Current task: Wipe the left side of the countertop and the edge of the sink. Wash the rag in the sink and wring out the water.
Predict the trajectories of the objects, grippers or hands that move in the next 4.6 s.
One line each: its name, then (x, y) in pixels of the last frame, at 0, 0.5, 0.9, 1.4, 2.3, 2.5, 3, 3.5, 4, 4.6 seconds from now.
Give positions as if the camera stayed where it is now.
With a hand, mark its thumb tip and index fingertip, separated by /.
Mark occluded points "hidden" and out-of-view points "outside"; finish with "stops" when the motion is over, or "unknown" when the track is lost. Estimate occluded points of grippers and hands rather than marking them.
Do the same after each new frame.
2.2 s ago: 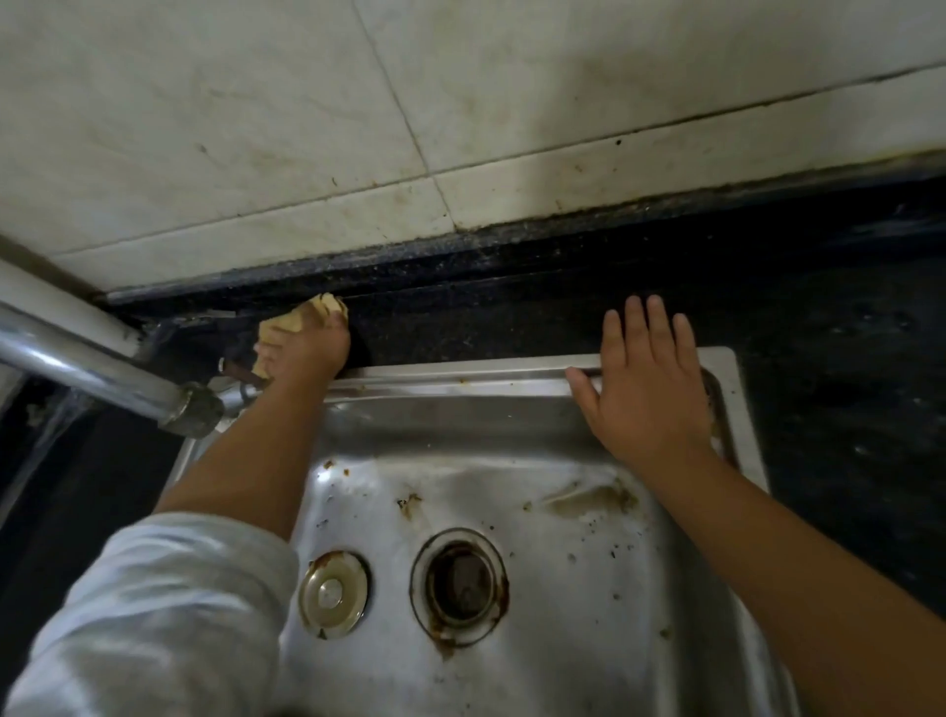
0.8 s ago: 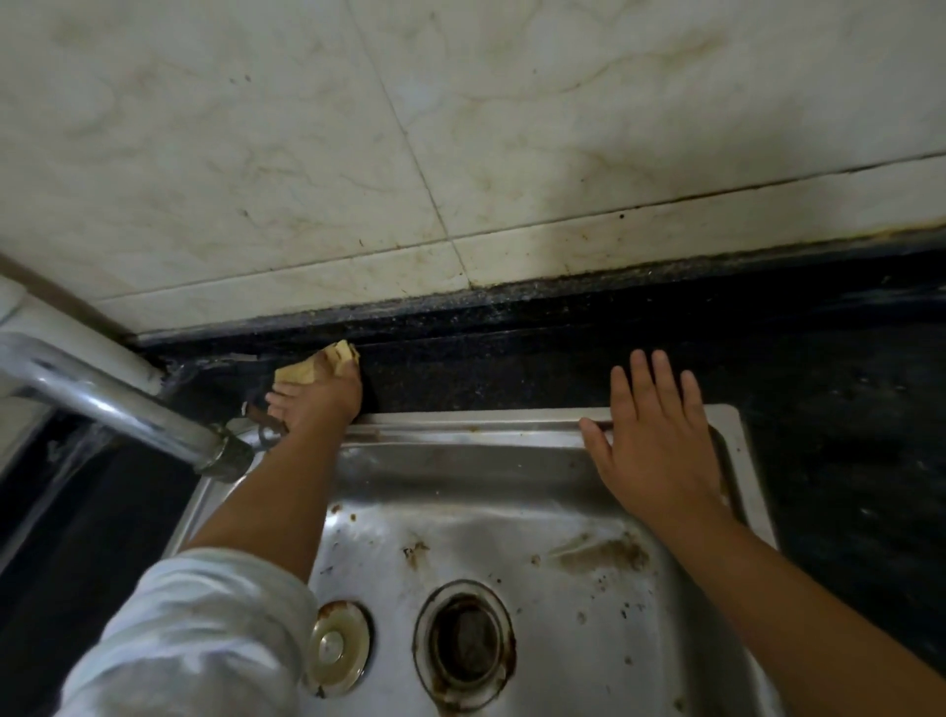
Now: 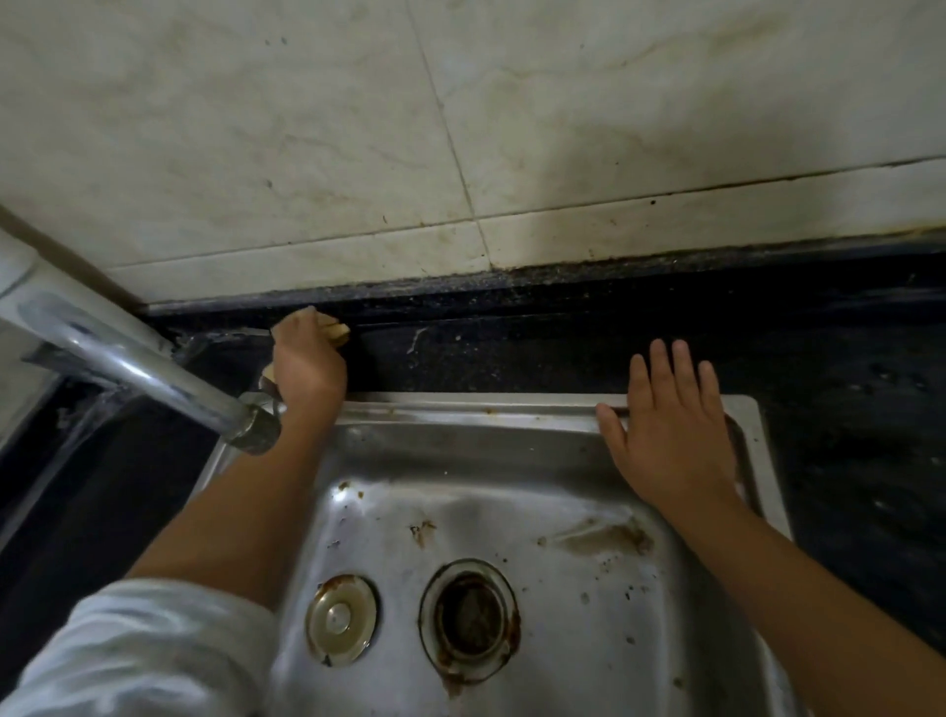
yellow rag: (328, 333) (373, 335) (562, 345) (676, 347) outside outside outside outside hidden outside
left hand: (309, 341)/(322, 322) (375, 348)/(370, 332) (564, 361)/(578, 328) (685, 362)/(696, 323) outside outside outside outside unknown
right hand: (603, 405)/(650, 382) (603, 408)/(649, 390) (665, 389)/(686, 338) (912, 456)/(924, 398) outside outside outside unknown

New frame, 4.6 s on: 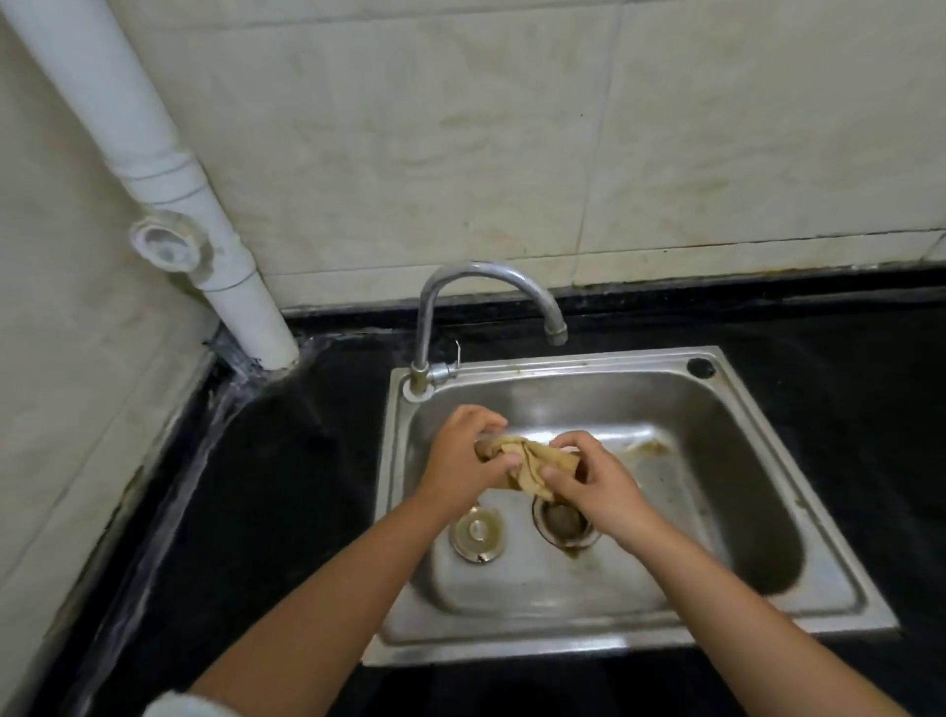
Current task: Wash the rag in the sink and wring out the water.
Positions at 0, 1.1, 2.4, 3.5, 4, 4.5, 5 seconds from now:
yellow rag: (529, 463) (552, 395) (578, 396) (550, 415) (547, 401) (548, 417) (550, 387)
left hand: (515, 455)/(507, 425) (469, 363)/(464, 340) (559, 411)/(568, 390) (535, 375)/(553, 389) (529, 375)/(528, 374) (536, 375)/(554, 388) (533, 372)/(543, 372)
right hand: (536, 469)/(543, 455) (549, 396)/(555, 373) (581, 379)/(573, 366) (556, 396)/(550, 395) (569, 376)/(570, 375) (560, 396)/(552, 402) (544, 393)/(541, 399)

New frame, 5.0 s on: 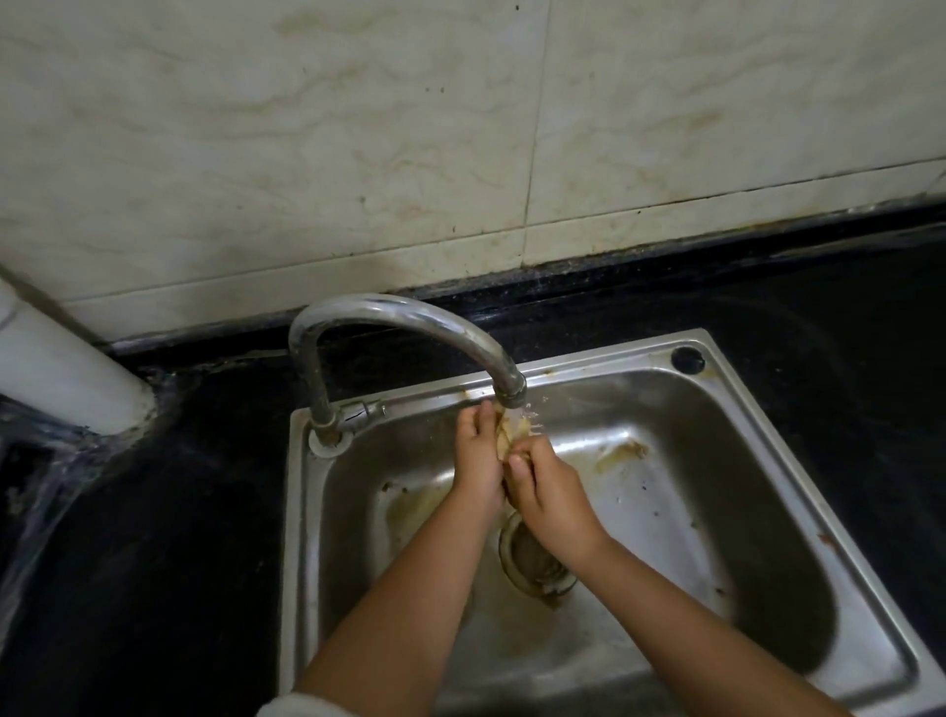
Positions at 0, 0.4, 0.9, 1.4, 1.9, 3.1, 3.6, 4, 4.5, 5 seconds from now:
yellow rag: (511, 435) (519, 457) (534, 472) (500, 430) (502, 454) (513, 423) (517, 445) (520, 462) (523, 479) (529, 463)
left hand: (485, 405)/(500, 408) (489, 415)/(502, 419) (517, 417)/(540, 429) (491, 408)/(508, 416) (482, 403)/(490, 408) (501, 410)/(521, 415) (502, 412)/(520, 420) (485, 411)/(501, 411) (497, 440)/(477, 397) (483, 429)/(507, 431)
right hand: (506, 459)/(502, 460) (541, 411)/(537, 419) (537, 439)/(530, 444) (492, 444)/(493, 449) (511, 440)/(515, 438) (504, 431)/(503, 430) (498, 415)/(501, 419) (556, 406)/(555, 435) (528, 466)/(512, 453) (541, 450)/(522, 405)

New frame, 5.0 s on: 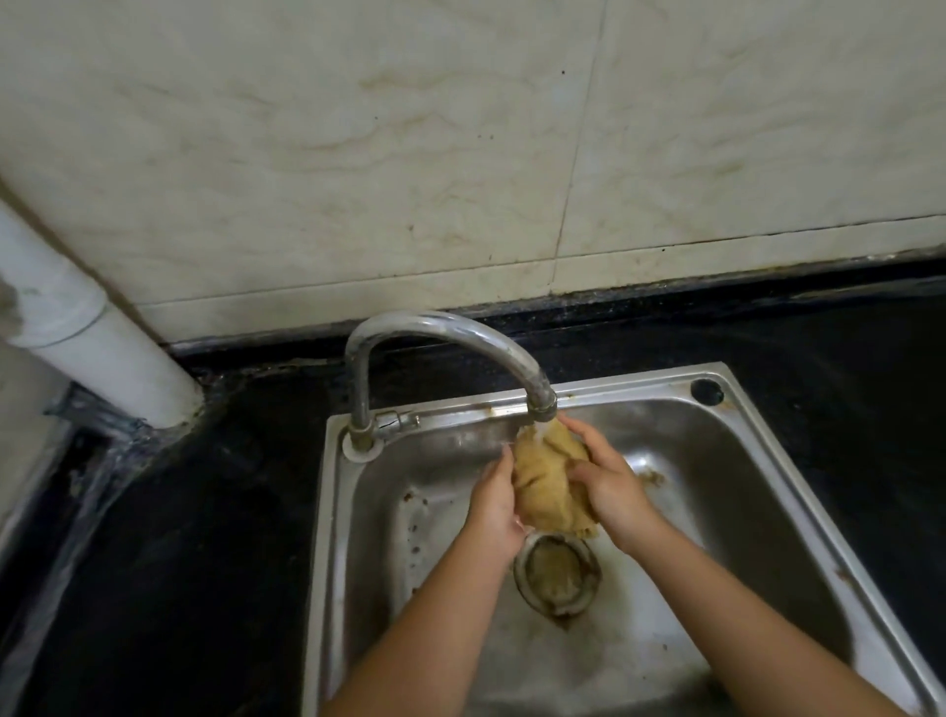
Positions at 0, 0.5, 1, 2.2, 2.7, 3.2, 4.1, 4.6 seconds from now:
yellow rag: (550, 478) (544, 496) (531, 467) (555, 468) (552, 488) (558, 522) (548, 476) (545, 457)
left hand: (507, 444)/(529, 448) (526, 430)/(559, 443) (511, 419)/(541, 435) (534, 439)/(542, 429) (529, 450)/(541, 453) (547, 435)/(577, 449) (515, 422)/(543, 435) (508, 450)/(528, 456)
right hand: (563, 465)/(547, 421) (554, 427)/(554, 445) (526, 455)/(535, 482) (581, 432)/(578, 447) (559, 443)/(565, 462) (554, 426)/(549, 455) (566, 427)/(568, 438) (543, 447)/(555, 440)

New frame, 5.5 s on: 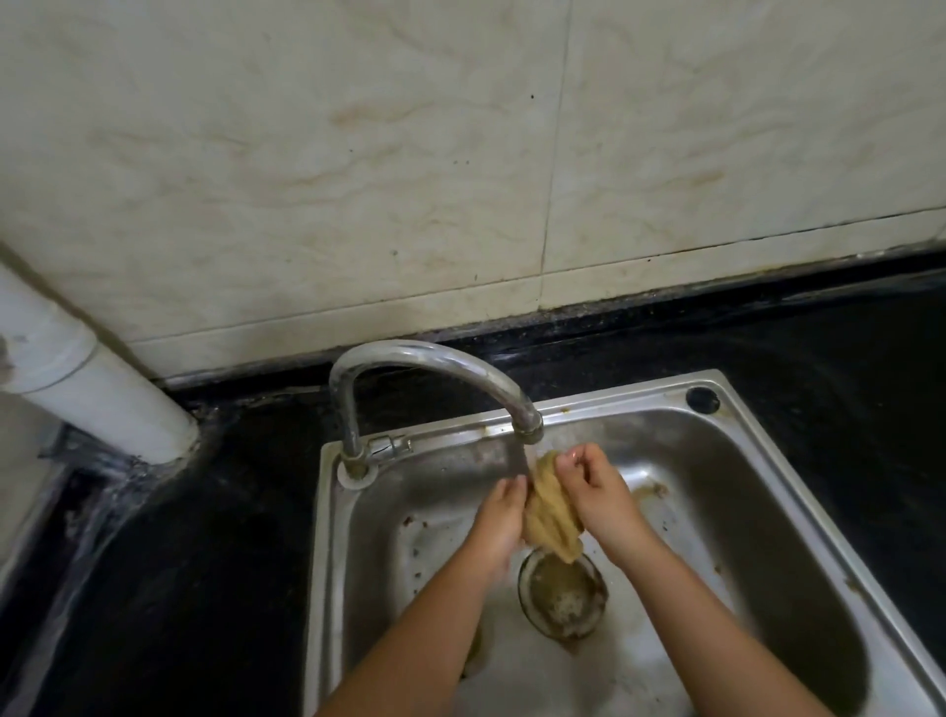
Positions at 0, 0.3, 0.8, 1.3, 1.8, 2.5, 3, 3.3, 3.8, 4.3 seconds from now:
yellow rag: (550, 507) (546, 516) (536, 514) (542, 499) (536, 495) (528, 490) (513, 507) (560, 509) (527, 484) (546, 513)
left hand: (521, 470)/(541, 477) (521, 444)/(549, 467) (515, 450)/(540, 467) (507, 449)/(522, 455) (530, 445)/(549, 464) (513, 448)/(529, 447) (485, 456)/(518, 472) (531, 443)/(570, 447) (495, 458)/(538, 459) (532, 466)/(567, 476)
right hand: (555, 453)/(554, 466) (528, 483)/(548, 502) (538, 462)/(545, 499) (565, 444)/(561, 460) (528, 462)/(529, 493) (553, 456)/(547, 472) (501, 496)/(509, 517) (559, 428)/(560, 445) (533, 453)/(517, 447) (545, 442)/(541, 466)

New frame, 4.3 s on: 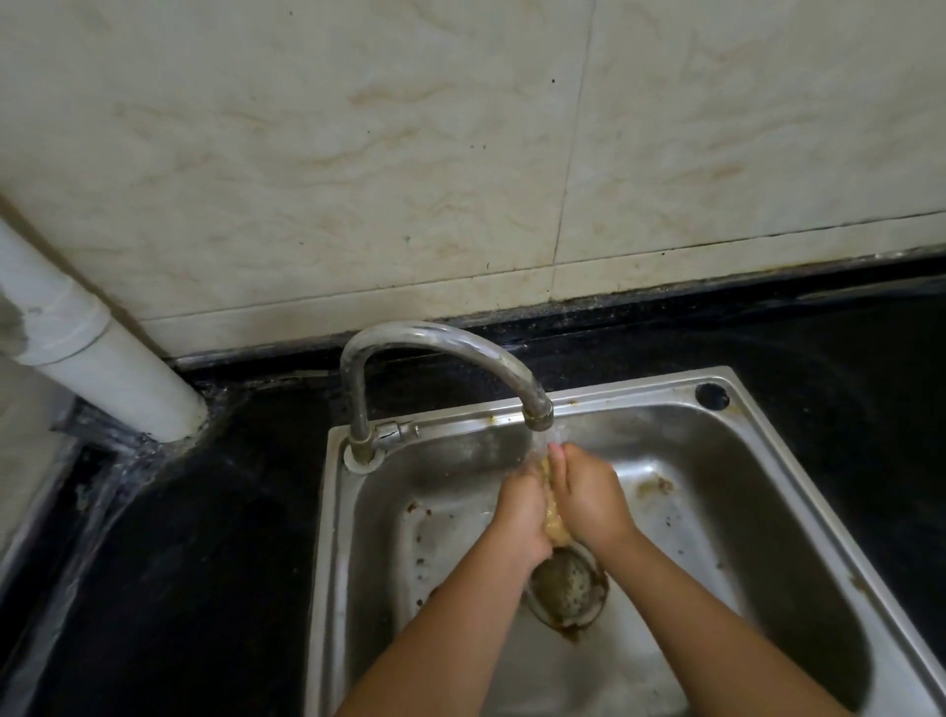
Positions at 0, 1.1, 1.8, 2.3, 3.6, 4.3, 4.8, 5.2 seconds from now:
yellow rag: (551, 503) (544, 498) (530, 471) (536, 495) (532, 475) (562, 541) (604, 572) (617, 580)
chrome faucet lever: (409, 430) (409, 430) (409, 430) (409, 430) (407, 402) (411, 415) stops
left hand: (539, 456)/(573, 466) (528, 448)/(562, 455) (517, 437)/(548, 450) (520, 443)/(544, 464) (411, 399)/(404, 397) (566, 593)/(558, 471) (611, 615)/(619, 616) (625, 628)/(634, 594)
right hand: (553, 432)/(548, 456) (551, 429)/(548, 445) (544, 468)/(539, 462) (559, 462)/(550, 451) (525, 453)/(533, 443) (553, 528)/(554, 505) (648, 609)/(586, 521) (648, 580)/(635, 562)

